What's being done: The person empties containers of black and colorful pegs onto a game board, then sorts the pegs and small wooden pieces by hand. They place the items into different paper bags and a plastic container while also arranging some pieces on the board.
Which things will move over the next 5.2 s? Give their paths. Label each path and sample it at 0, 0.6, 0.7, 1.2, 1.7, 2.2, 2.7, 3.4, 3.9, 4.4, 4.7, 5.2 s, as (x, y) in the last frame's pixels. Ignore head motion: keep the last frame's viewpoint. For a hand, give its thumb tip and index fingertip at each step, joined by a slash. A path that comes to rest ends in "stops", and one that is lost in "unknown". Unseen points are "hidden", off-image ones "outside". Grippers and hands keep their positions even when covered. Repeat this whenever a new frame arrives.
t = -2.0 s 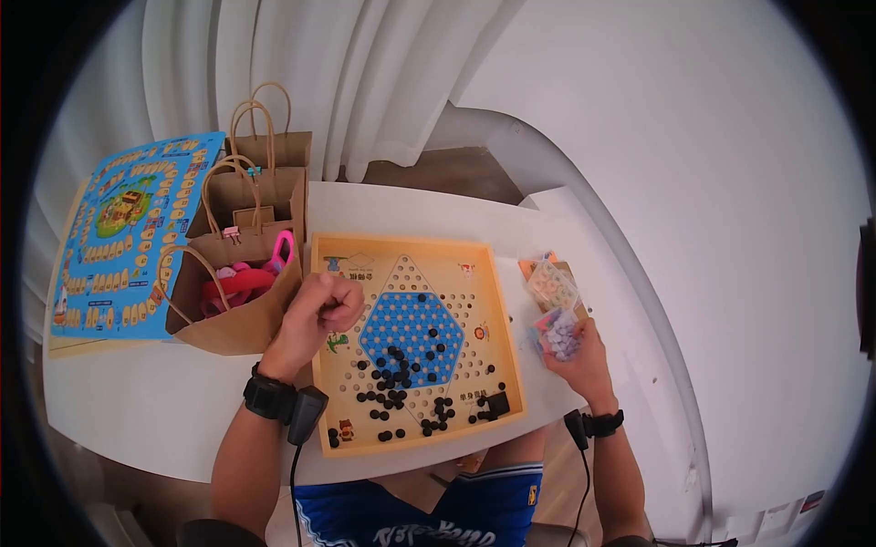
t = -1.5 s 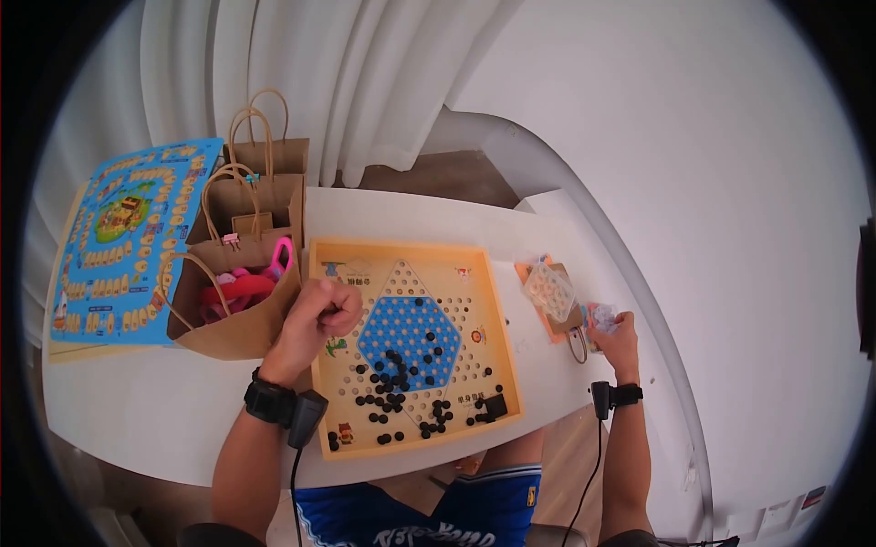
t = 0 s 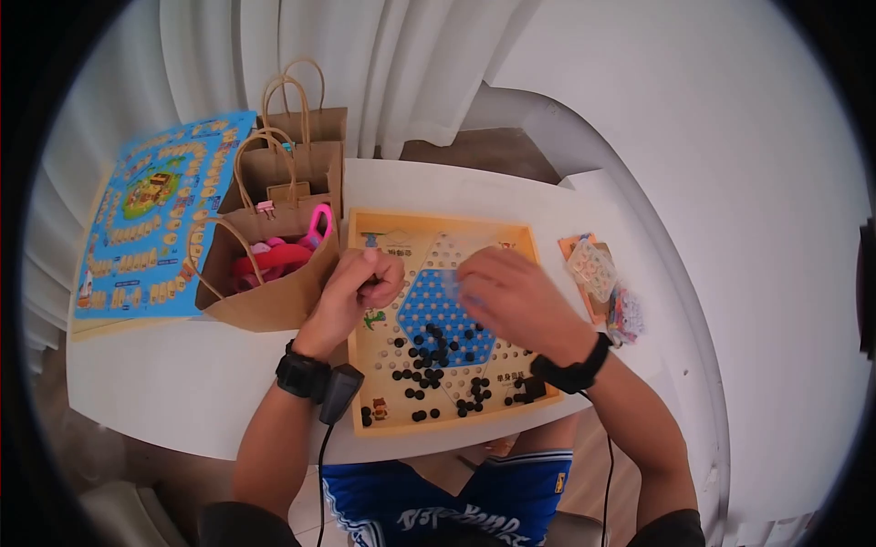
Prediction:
clear plastic box with hinged lid: (458, 283) (432, 271) stops
left hand: (371, 241)/(362, 294) (373, 245)/(363, 294) (378, 246)/(365, 293) (399, 271)/(369, 298) (399, 275)/(371, 301) (409, 272)/(379, 302) (405, 261)/(379, 302) (421, 286)/(400, 305) (458, 367)/(468, 343) (457, 348)/(464, 338) (459, 339)/(467, 334) (454, 315)/(460, 301)
right hand: (468, 299)/(472, 291) (544, 242)/(539, 243) (571, 236)/(564, 243) (570, 248)/(567, 258) (565, 249)/(561, 261) (563, 251)/(560, 261) (558, 245)/(555, 257) stops

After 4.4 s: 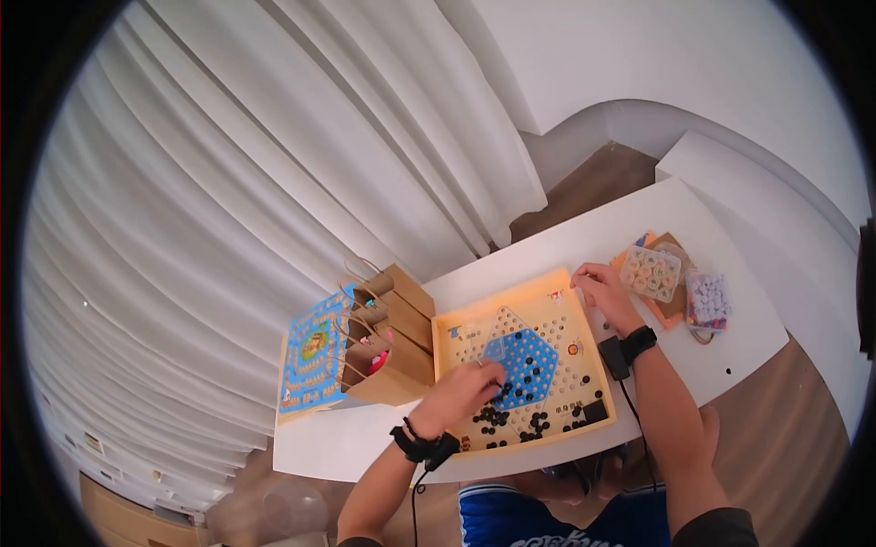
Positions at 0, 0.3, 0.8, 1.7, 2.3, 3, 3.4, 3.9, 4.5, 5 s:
left hand: (497, 391)/(499, 383) (494, 385)/(499, 380) (484, 369)/(485, 358) (487, 393)/(493, 388) (483, 359)/(486, 344) (503, 391)/(505, 385) (479, 346)/(481, 332) (501, 397)/(504, 386) (500, 386)/(500, 380) (483, 367)/(481, 354)

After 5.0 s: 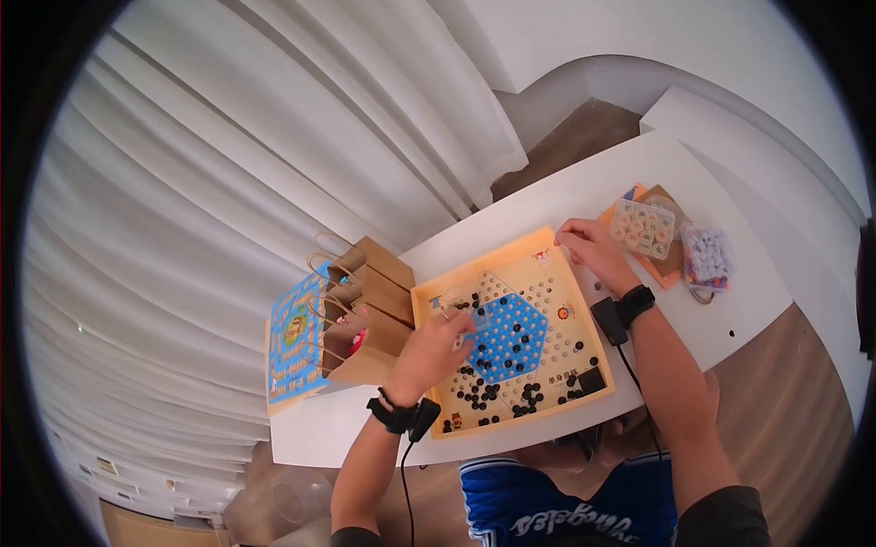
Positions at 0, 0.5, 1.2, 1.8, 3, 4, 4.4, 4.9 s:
black round game piece: (516, 347) (516, 347) (516, 347) (516, 347) (515, 354) (478, 319) hidden hidden
left hand: (467, 339)/(463, 325) (483, 373)/(484, 364) (481, 372)/(481, 364) (482, 375)/(488, 370) (512, 360)/(514, 352) (482, 324)/(482, 314) (500, 302)/(507, 292) (516, 323)/(518, 315)

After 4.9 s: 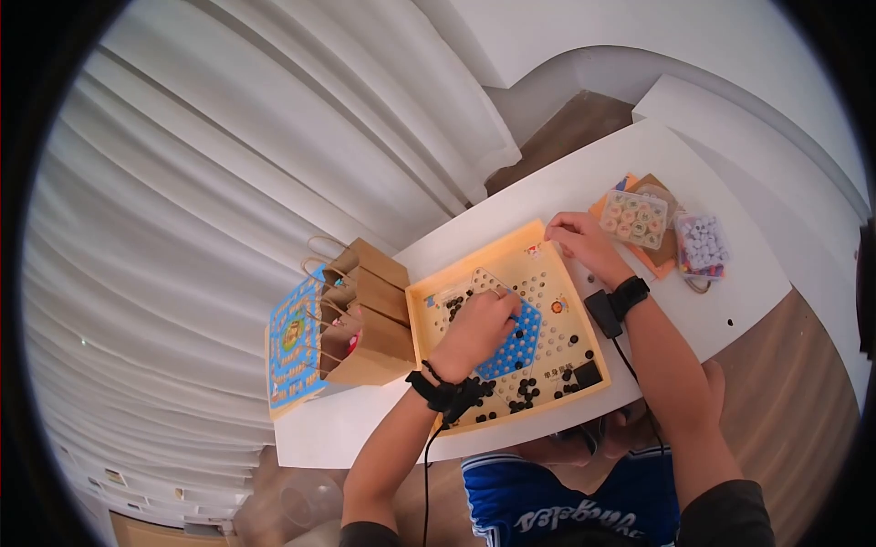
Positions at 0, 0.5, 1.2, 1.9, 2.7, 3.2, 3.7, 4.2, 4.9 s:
left hand: (509, 319)/(511, 310) (511, 333)/(515, 329) (524, 346)/(529, 336) (514, 367)/(514, 358) (463, 376)/(462, 365) (465, 378)/(468, 374) (455, 348)/(457, 345) (473, 351)/(477, 342) (474, 381)/(478, 374)

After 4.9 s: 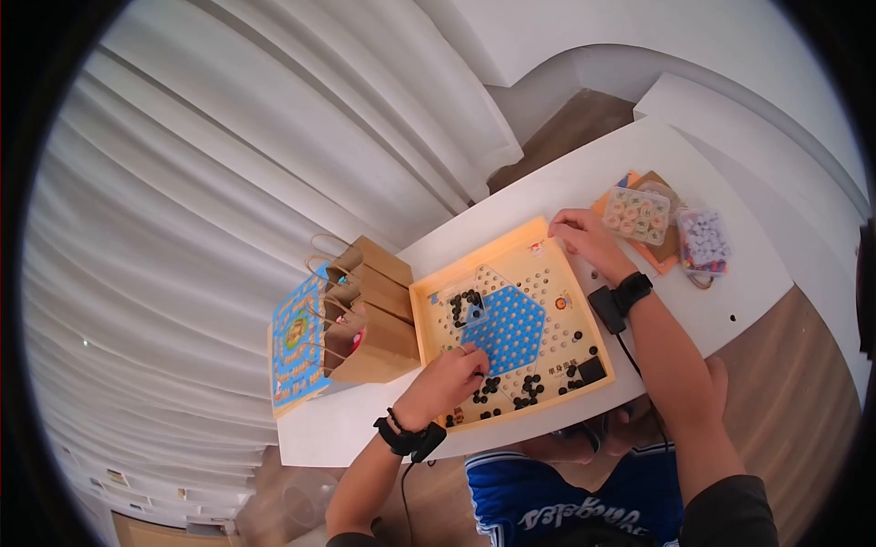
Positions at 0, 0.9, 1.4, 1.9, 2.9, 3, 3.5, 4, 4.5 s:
left hand: (478, 377)/(482, 370) (484, 373)/(483, 359) (486, 384)/(488, 376) (466, 346)/(465, 335) (466, 388)/(467, 379) (466, 388)/(467, 380) (453, 318)/(448, 310) (443, 344)/(439, 349) (419, 348)/(420, 358)

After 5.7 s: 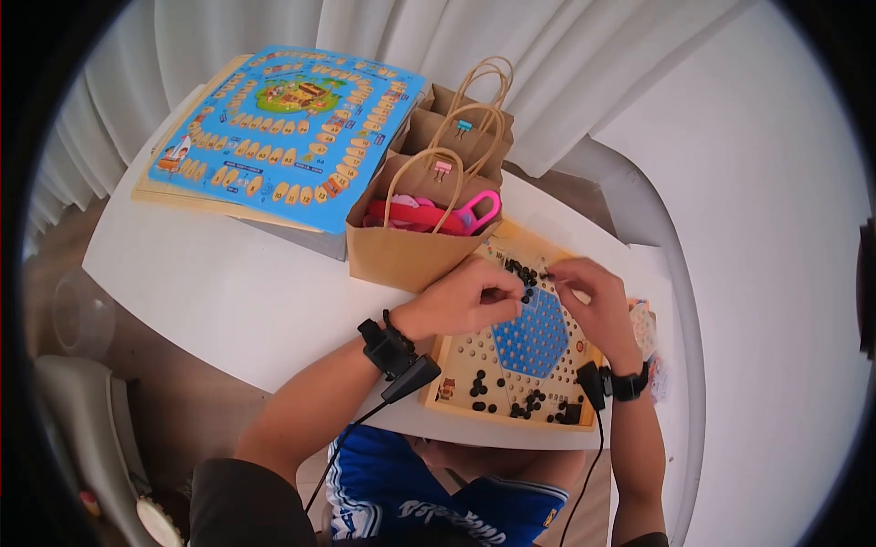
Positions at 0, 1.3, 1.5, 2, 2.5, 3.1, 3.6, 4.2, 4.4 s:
black round game piece: hidden (484, 385) (479, 387) (545, 283) hidden hidden hidden hidden hidden
black round game piece: hidden hidden hidden hidden hidden hidden hidden (530, 376) (539, 293)
right hand: (562, 286)/(554, 273) (490, 389)/(485, 380) (485, 392)/(483, 381) (544, 300)/(539, 283) (515, 393)/(516, 381) (517, 375)/(514, 366) (541, 382)/(538, 367) (542, 381)/(536, 375) (548, 313)/(543, 300)

